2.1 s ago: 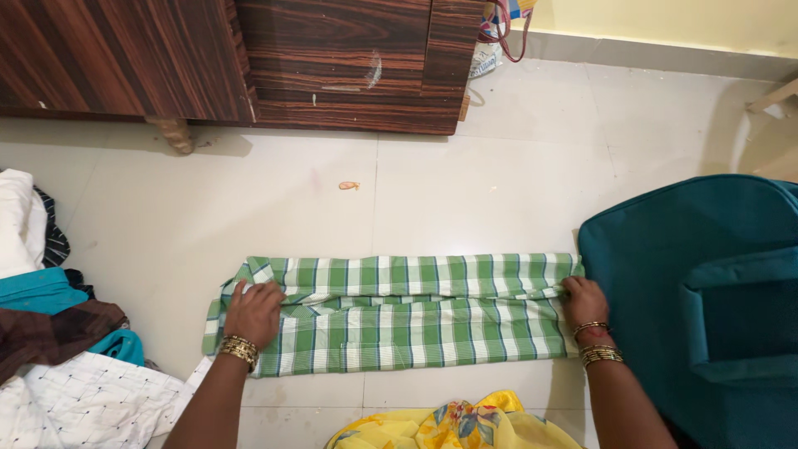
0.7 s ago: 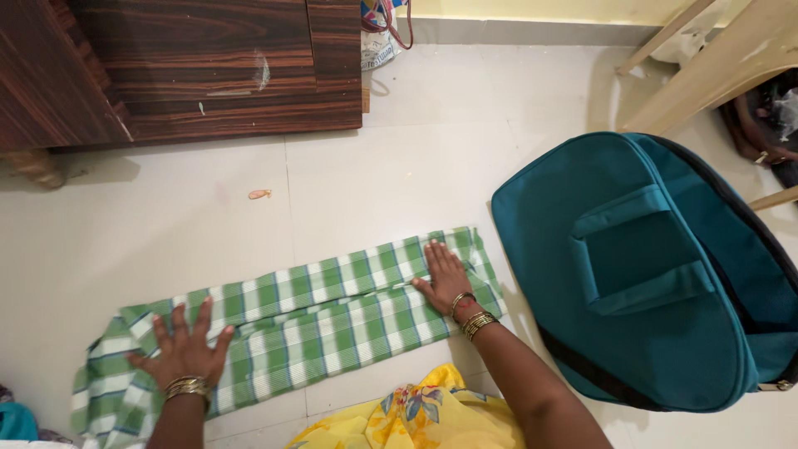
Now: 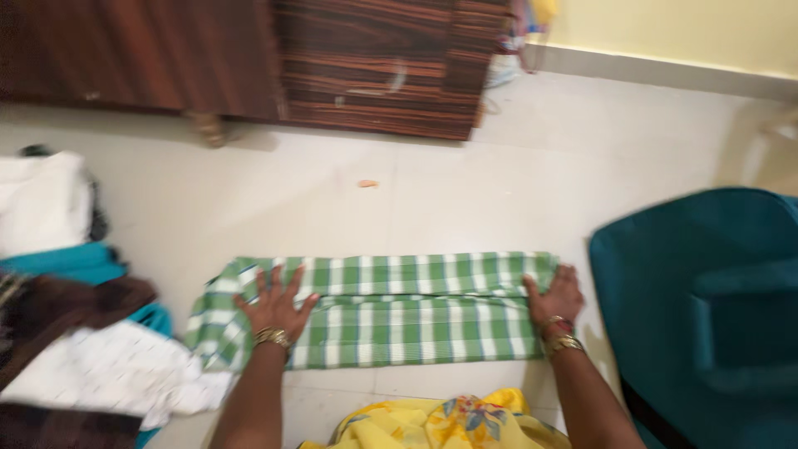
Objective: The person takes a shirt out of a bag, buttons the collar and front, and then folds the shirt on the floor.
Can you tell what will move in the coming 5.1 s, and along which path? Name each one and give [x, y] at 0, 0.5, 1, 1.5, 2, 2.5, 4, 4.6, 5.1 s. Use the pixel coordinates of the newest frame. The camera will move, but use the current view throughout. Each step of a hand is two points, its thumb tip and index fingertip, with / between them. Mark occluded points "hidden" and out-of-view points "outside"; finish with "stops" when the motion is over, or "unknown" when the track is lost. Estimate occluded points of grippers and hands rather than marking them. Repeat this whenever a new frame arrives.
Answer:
green and white plaid shirt: [380, 311] [409, 313] [415, 318] [410, 310] [400, 308] [398, 305] [395, 304] [402, 306] [387, 303]
left hand: [317, 296]/[299, 266] [326, 296]/[311, 268] [213, 395]/[194, 367] [241, 354]/[232, 339] [367, 328]/[355, 290] [364, 326]/[355, 290] [365, 326]/[354, 289] [363, 325]/[352, 289] [358, 324]/[347, 288]
right hand: [523, 280]/[558, 264] [536, 282]/[567, 273] [414, 324]/[426, 291] [399, 326]/[413, 287] [398, 321]/[403, 285] [525, 292]/[544, 265] [559, 285]/[567, 285] [504, 290]/[523, 261] [559, 289]/[587, 280]

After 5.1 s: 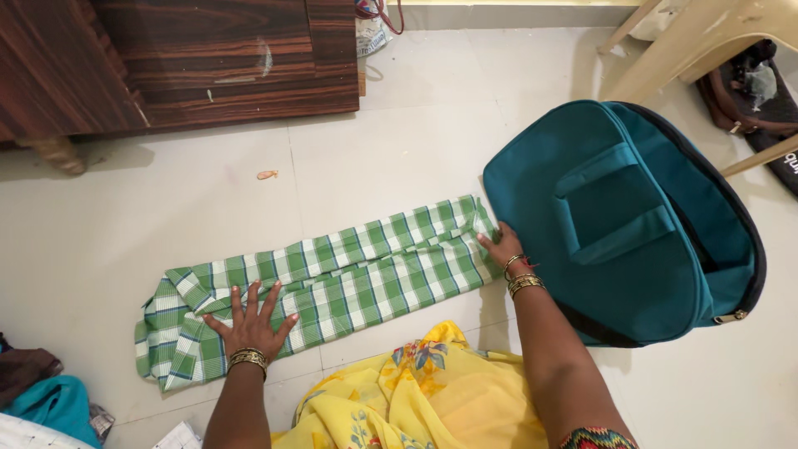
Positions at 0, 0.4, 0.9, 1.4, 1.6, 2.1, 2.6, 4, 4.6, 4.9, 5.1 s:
green and white plaid shirt: [322, 289] [322, 290] [319, 291] [295, 297] [295, 298] [295, 299] [291, 300] [287, 303] [296, 301] [296, 300] [313, 297]
left hand: [295, 317]/[276, 286] [297, 318]/[277, 286] [300, 317]/[280, 285] [301, 318]/[281, 285] [300, 317]/[280, 285] [301, 316]/[280, 284] [302, 319]/[283, 285] [376, 350]/[368, 323] [380, 348]/[370, 321] [383, 352]/[372, 320] [364, 379]/[358, 352]
right hand: [476, 233]/[498, 219] [464, 245]/[493, 227] [445, 227]/[461, 201] [402, 231]/[407, 219] [378, 281]/[378, 271] [360, 335]/[350, 326] [345, 300]/[341, 261] [371, 281]/[383, 244] [333, 301]/[337, 256] [329, 306]/[331, 263] [342, 303]/[340, 261]

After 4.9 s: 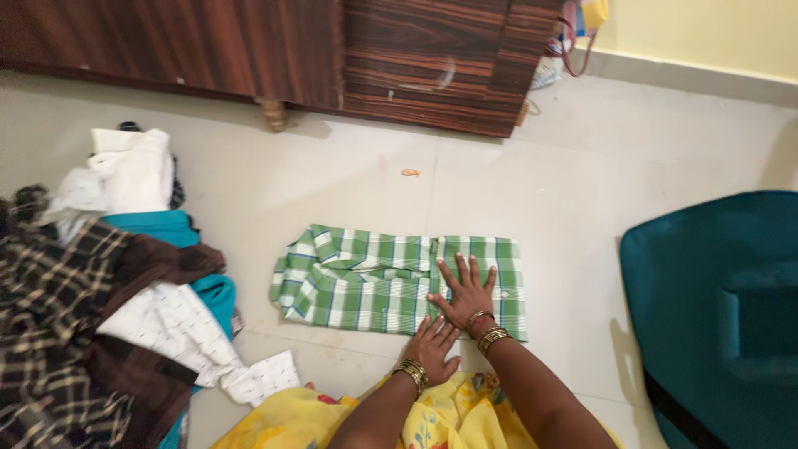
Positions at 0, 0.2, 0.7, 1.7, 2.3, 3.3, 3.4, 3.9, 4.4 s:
green and white plaid shirt: [399, 282] [414, 285] [428, 283] [461, 269] [484, 271] [445, 292] [438, 297] [439, 298] [449, 289]
left hand: [459, 359]/[457, 327] [438, 374]/[438, 348] [217, 275]/[226, 270] [263, 267]/[271, 265] [298, 262]/[305, 263] [327, 279]/[327, 279] [341, 286]/[339, 285] [401, 275]/[382, 274] [416, 250]/[414, 246]
right hand: [428, 297]/[440, 261] [439, 299]/[448, 263] [364, 319]/[367, 301] [515, 254]/[516, 234] [560, 280]/[580, 272] [443, 345]/[416, 336] [451, 357]/[426, 342] [483, 288]/[492, 284] [493, 283]/[494, 270]

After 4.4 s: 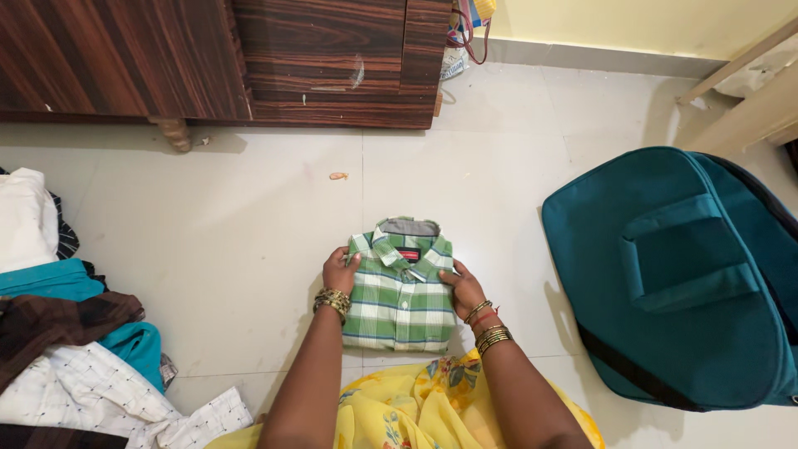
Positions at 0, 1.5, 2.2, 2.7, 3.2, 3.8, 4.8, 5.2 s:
green and white plaid shirt: [400, 287] [389, 292] [388, 294] [387, 293] [390, 291] [389, 291] [392, 287] [384, 287]
left hand: [360, 256]/[356, 252] [384, 339]/[368, 317] [434, 382]/[405, 338] [433, 386]/[407, 336] [434, 382]/[407, 334] [434, 382]/[409, 334] [438, 379]/[412, 338] [434, 368]/[409, 329]
right hand: [441, 273]/[440, 260] [435, 305]/[454, 285] [403, 286]/[400, 275] [384, 278]/[382, 257] [387, 273]/[391, 262] [399, 293]/[388, 273] [315, 288]/[344, 247] [371, 325]/[380, 285]

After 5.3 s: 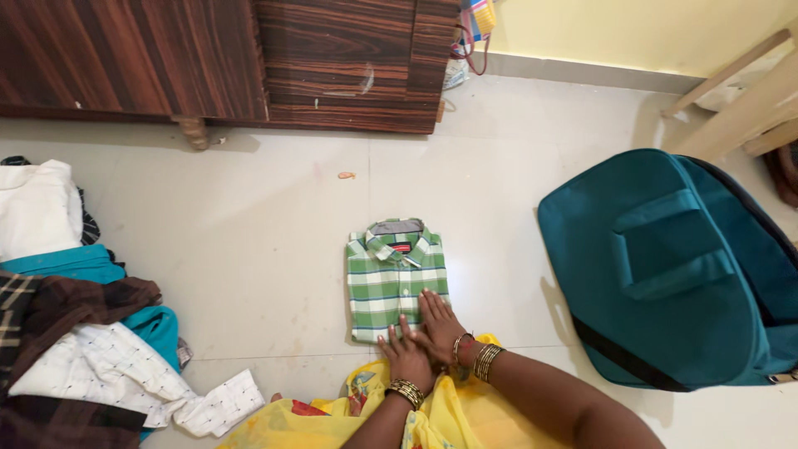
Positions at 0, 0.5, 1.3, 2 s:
left hand: [444, 363]/[420, 324] [447, 376]/[424, 330] [399, 297]/[370, 270] [397, 298]/[397, 268]
right hand: [407, 325]/[417, 289] [414, 273]/[429, 247] [400, 297]/[430, 261] [400, 295]/[428, 260]

